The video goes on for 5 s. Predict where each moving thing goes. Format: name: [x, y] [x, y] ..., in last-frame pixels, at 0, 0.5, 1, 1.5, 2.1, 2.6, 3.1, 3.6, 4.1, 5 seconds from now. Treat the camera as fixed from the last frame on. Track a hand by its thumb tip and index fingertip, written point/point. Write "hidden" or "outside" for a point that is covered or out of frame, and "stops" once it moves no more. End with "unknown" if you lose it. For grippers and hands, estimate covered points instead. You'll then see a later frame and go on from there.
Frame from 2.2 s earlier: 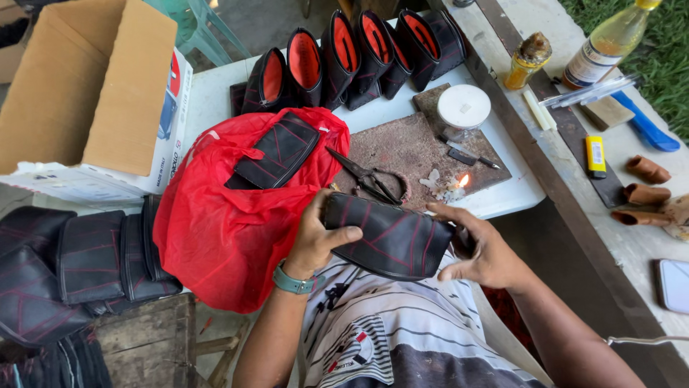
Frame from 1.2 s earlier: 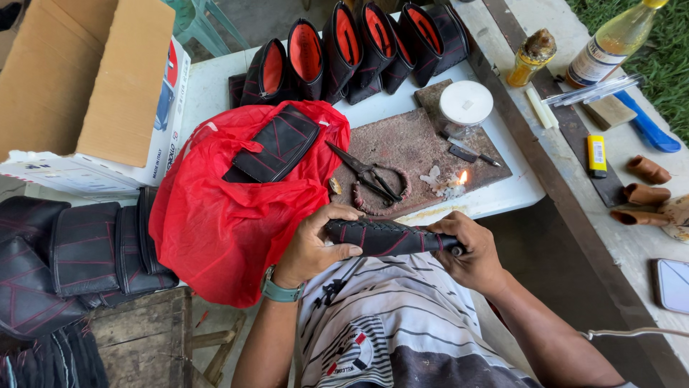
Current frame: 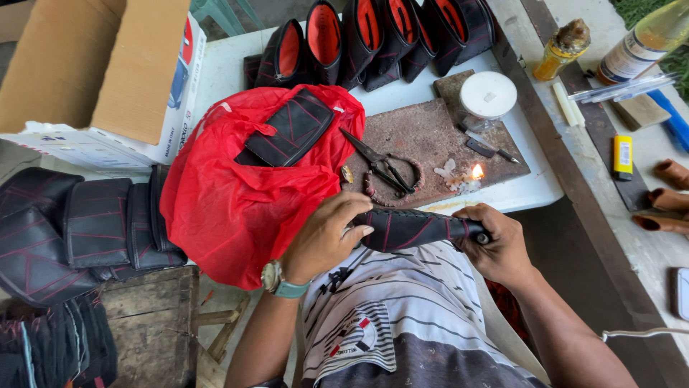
black leather pouch with red stitching: [407, 230] [423, 236] [408, 257] [404, 256] [405, 275] [425, 271] [478, 235] [494, 215] stops
left hand: [370, 229]/[367, 208] [405, 225]/[400, 227] [407, 234]/[403, 231] [402, 236]/[399, 230] [413, 249]/[407, 246] [428, 223]/[410, 219] [470, 234]/[456, 219] [487, 204]/[471, 201] stops
right hand: [451, 236]/[458, 218] [442, 246]/[449, 222] [435, 258]/[434, 234] [433, 258]/[434, 234] [441, 274]/[436, 247] [466, 268]/[461, 239] [497, 232]/[500, 213] [512, 202]/[520, 185] [512, 195]/[520, 178] [511, 198]/[523, 180]

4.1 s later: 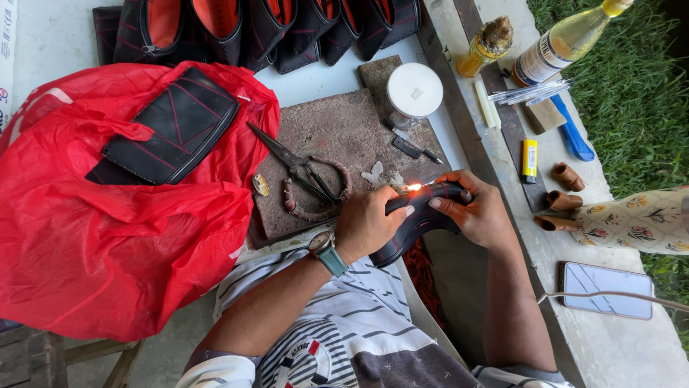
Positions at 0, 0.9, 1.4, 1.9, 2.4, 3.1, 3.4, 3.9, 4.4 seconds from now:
black leather pouch with red stitching: [416, 219] [414, 219] [414, 249] [407, 257] [396, 265] [392, 268] [390, 268] [390, 272] [387, 265]
left hand: [411, 208]/[397, 204] [410, 211]/[396, 204] [404, 244]/[405, 229] [392, 245]/[385, 248] [392, 239]/[386, 243] [388, 244]/[385, 240] [386, 236]/[380, 237] [387, 239]/[384, 238] [384, 230]/[376, 229]
right hand: [433, 203]/[440, 184] [432, 205]/[442, 186] [427, 253]/[425, 230] [407, 263]/[409, 239] [408, 262]/[410, 240] [402, 265]/[402, 239] [405, 260]/[404, 238] [402, 266]/[400, 238] [406, 257]/[405, 235]

